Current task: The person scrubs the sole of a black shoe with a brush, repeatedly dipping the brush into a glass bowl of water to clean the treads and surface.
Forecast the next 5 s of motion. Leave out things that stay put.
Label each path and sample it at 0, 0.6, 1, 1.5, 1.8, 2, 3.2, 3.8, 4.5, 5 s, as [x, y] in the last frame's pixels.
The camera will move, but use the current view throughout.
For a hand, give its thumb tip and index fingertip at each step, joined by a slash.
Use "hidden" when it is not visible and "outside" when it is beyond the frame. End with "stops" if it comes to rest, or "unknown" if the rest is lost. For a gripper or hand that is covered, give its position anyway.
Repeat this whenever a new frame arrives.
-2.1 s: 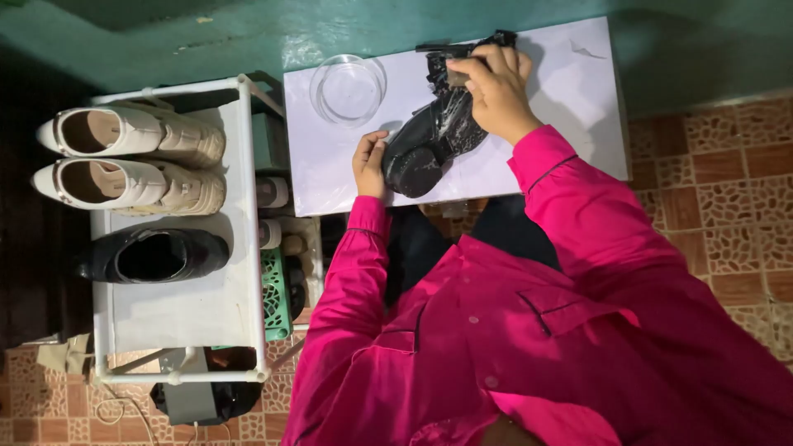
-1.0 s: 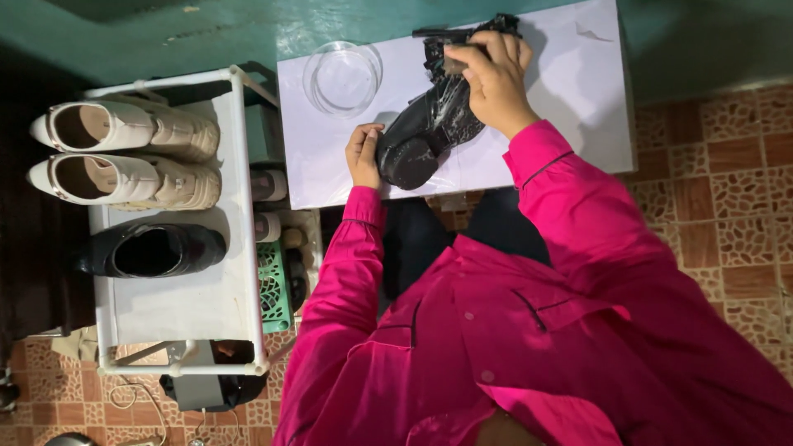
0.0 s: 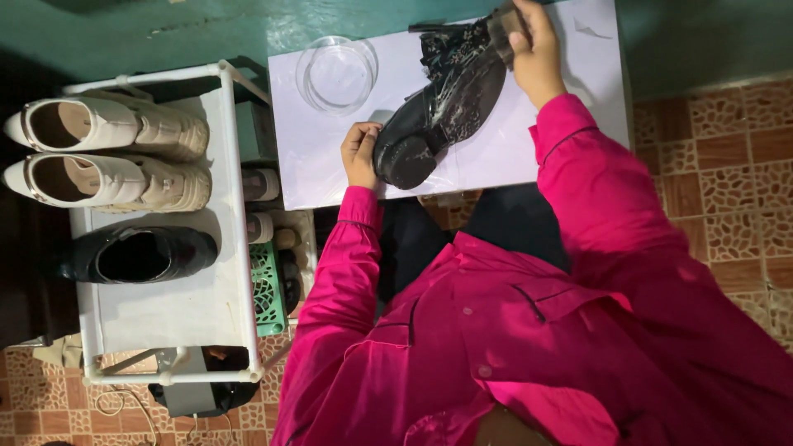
wooden scrub brush: [509, 30] [515, 55] [492, 69] [504, 70] [504, 73] [486, 79] [489, 82] [460, 92] [463, 89] [448, 98]
right hand: [518, 37]/outside [514, 56]/[528, 18] [489, 73]/[508, 30] [501, 68]/[516, 45] [499, 71]/[514, 47] [482, 76]/[502, 48] [487, 88]/[501, 63] [467, 106]/[469, 78] [467, 101]/[474, 79] [456, 116]/[456, 96]

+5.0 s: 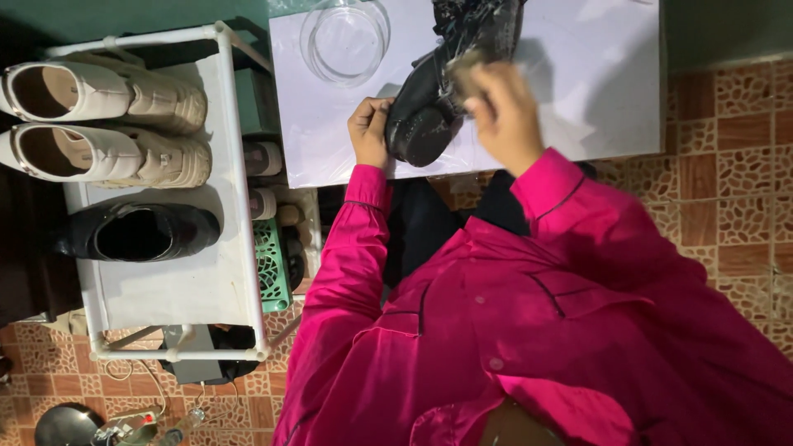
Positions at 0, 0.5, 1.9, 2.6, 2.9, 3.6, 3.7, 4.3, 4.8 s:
wooden scrub brush: [466, 76] [454, 86] [452, 81] [446, 88] [450, 78] [491, 30] [442, 79] [478, 53] [503, 37]
right hand: [473, 96]/[475, 74] [462, 108]/[459, 85] [474, 99]/[459, 83] [455, 109]/[449, 93] [464, 101]/[457, 83] [495, 54]/[495, 37] [464, 102]/[451, 87] [487, 73]/[485, 57] [509, 52]/[514, 32]

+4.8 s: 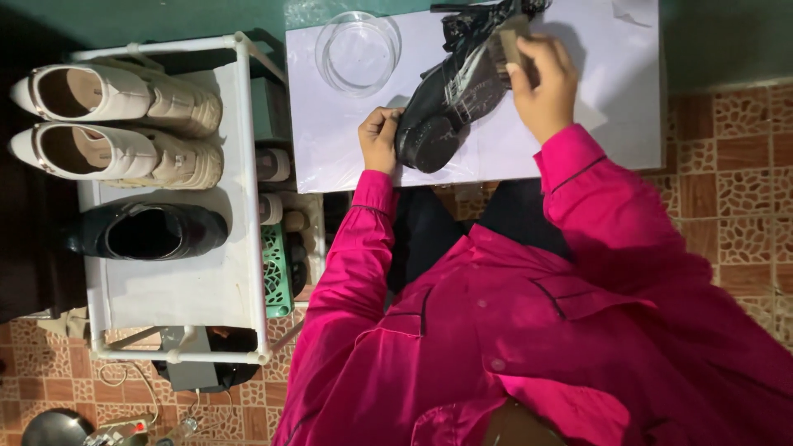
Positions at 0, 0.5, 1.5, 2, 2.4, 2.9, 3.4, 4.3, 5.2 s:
black shoe with soapy sole: [462, 90] [464, 101] [463, 102] [464, 103] [463, 105] [463, 101] [463, 102] [463, 101] [478, 100]
wooden scrub brush: [511, 48] [526, 37] [504, 48] [515, 48] [522, 48] [507, 50] [488, 74] [522, 48] [591, 32]
left hand: [396, 113]/[404, 115] [398, 110]/[396, 124] [396, 109]/[398, 121] [396, 109]/[399, 121] [396, 111]/[398, 123] [397, 110]/[396, 124] [397, 110]/[397, 124] [395, 106]/[400, 115] [423, 178]/[413, 134]
right hand: [515, 63]/[521, 43] [543, 56]/[532, 34] [496, 61]/[507, 50] [496, 58]/[506, 45] [497, 65]/[512, 40] [483, 76]/[524, 3] [473, 102]/[499, 31] [502, 77]/[547, 4] [567, 53]/outside

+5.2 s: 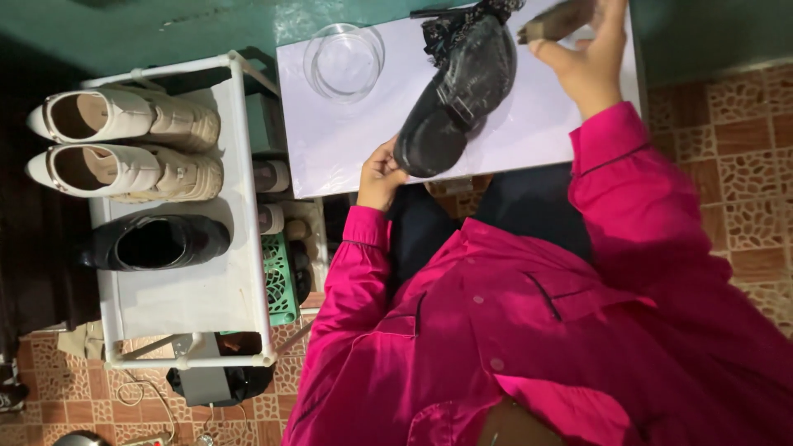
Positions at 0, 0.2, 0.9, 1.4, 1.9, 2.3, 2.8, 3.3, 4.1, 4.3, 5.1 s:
black shoe with soapy sole: [460, 97] [461, 98] [467, 98] [427, 78] [449, 115] [446, 101] stops
wooden scrub brush: [556, 22] [572, 26] [616, 22] [582, 28] [557, 48] [558, 62] [548, 66] [532, 88] [553, 76] [546, 77] [556, 67]
left hand: [412, 175]/[401, 134] [398, 160]/[398, 148] [401, 143]/[411, 144] [360, 134]/[373, 121] [360, 143]/[378, 128] [359, 142]/[380, 118] stops
right hand: [537, 44]/outside [553, 47]/outside [608, 37]/outside [570, 51]/outside [544, 68]/[599, 9] [538, 77]/[585, 26] [527, 82]/[565, 28] [523, 115]/[553, 52] [538, 88]/[574, 41] [537, 82]/[569, 33] [535, 80]/[572, 23]

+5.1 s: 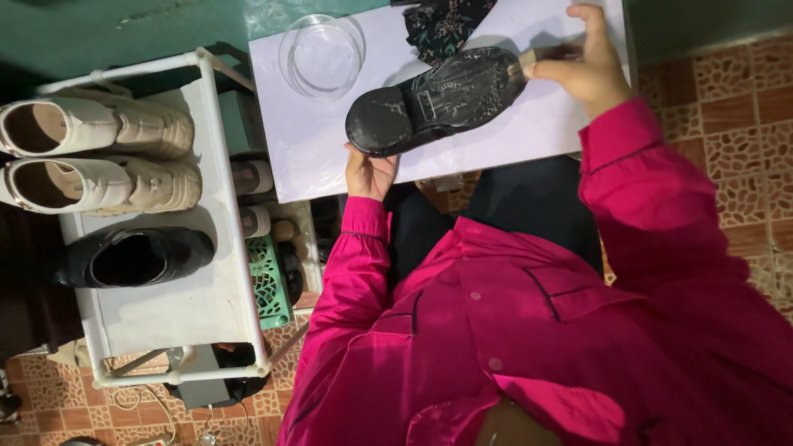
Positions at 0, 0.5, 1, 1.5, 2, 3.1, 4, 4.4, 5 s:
wooden scrub brush: [549, 58] [567, 54] [557, 59] [556, 49] [550, 64] [540, 83] [541, 76] [534, 89] [551, 86]
right hand: [528, 72]/[565, 11] [547, 80]/[585, 8] [536, 85]/[570, 14] [538, 73]/[568, 6] [540, 96]/[561, 18] [525, 103]/[564, 37] [526, 87]/[566, 54] [517, 111]/[566, 60] [537, 110]/[580, 61]

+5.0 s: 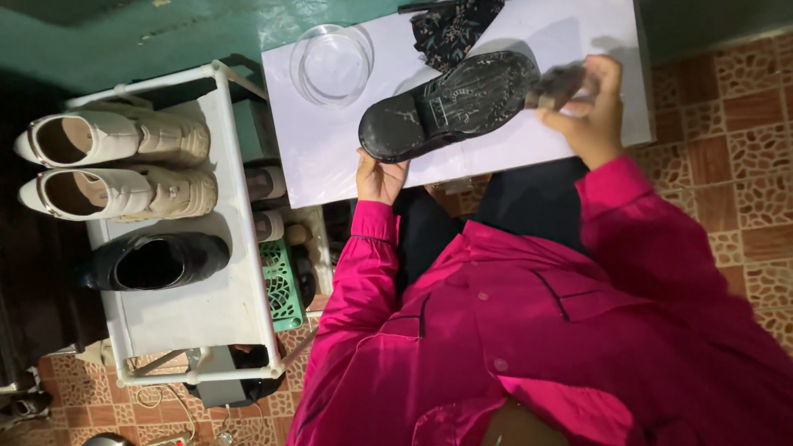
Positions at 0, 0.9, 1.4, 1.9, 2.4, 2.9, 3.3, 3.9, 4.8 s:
wooden scrub brush: [556, 88] [584, 74] [530, 100] [540, 93] [537, 93] [528, 95] [607, 43] [548, 56] [547, 42]
right hand: [542, 112]/[585, 62] [569, 95]/[617, 49] [512, 133]/[554, 72] [518, 116]/[565, 65] [517, 117]/[560, 65] [502, 114]/[541, 65] [578, 53]/[641, 9] [532, 59]/[561, 28] [522, 50]/[556, 12]

